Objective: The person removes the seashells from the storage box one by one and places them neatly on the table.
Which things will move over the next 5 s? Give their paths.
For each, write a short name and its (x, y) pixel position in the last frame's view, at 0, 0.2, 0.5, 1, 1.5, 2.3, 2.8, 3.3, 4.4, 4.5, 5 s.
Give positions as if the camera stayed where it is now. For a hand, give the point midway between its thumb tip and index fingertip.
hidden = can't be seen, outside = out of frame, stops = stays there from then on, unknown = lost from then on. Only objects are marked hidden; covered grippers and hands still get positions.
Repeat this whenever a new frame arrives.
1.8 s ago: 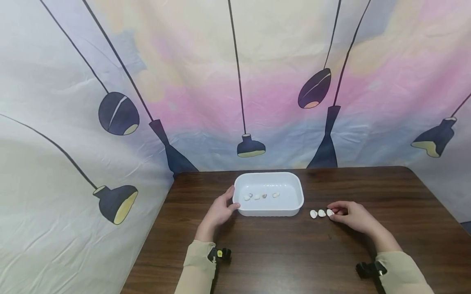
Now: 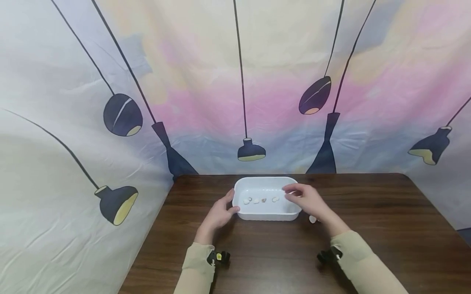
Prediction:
white seashell: (256, 201) (256, 201) (256, 201) (256, 201) (256, 201) (256, 201) (257, 201) (258, 196) (301, 189) (306, 190) (322, 202)
right hand: (280, 194) (263, 197) (255, 200) (254, 201) (253, 201) (251, 203) (251, 203) (253, 199) (296, 190) (300, 192) (317, 203)

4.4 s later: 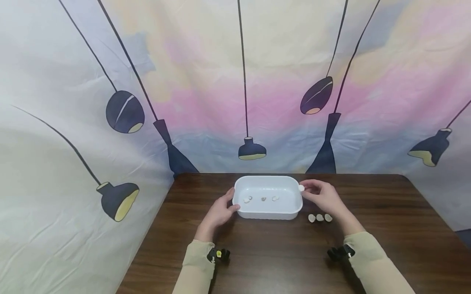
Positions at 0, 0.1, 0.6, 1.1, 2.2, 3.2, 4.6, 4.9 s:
white seashell: (301, 188) (306, 189) (322, 202) (336, 212) (336, 218) stops
right hand: (296, 189) (300, 191) (317, 202) (330, 214) (332, 220) (330, 218) (251, 201) (242, 203)

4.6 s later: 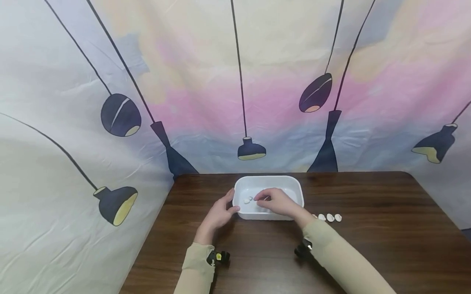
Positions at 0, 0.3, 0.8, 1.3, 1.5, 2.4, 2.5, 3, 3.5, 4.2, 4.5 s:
white seashell: (247, 201) (247, 201) (247, 201) (247, 201) (247, 201) (247, 201) (246, 202) (246, 202) (247, 198) (268, 188) (281, 187)
right hand: (251, 202) (242, 204) (245, 202) (243, 202) (244, 199) (240, 204) (240, 204) (239, 204) (240, 200) (263, 189) (276, 189)

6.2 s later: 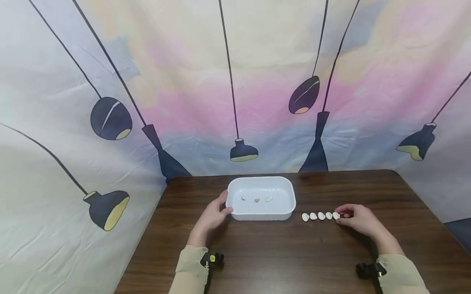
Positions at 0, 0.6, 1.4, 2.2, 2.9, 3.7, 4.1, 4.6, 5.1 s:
right hand: (331, 218) (331, 217) (332, 217) (333, 209) (273, 196) (253, 193) (255, 195) (258, 199) (260, 202)

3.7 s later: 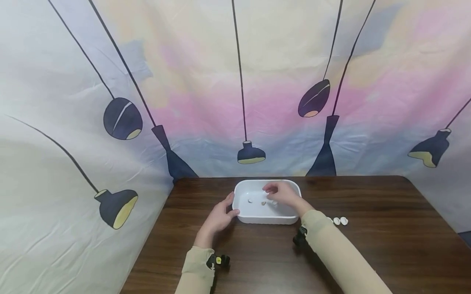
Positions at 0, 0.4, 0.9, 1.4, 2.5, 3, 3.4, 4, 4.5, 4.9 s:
right hand: (260, 195) (262, 198) (265, 202) (267, 205) (266, 203) (266, 204) stops

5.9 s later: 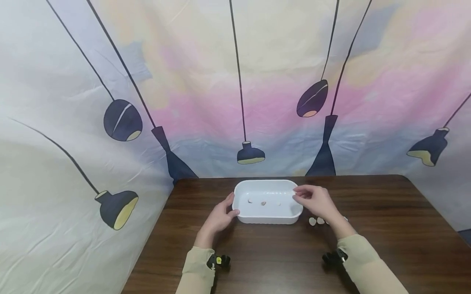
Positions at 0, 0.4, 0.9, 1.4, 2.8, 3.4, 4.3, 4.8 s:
small white seashell: (294, 193) (330, 195) (351, 211) (352, 219) stops
right hand: (289, 195) (324, 197) (346, 214) (348, 222) (347, 222) (348, 220) (264, 202) (251, 202)

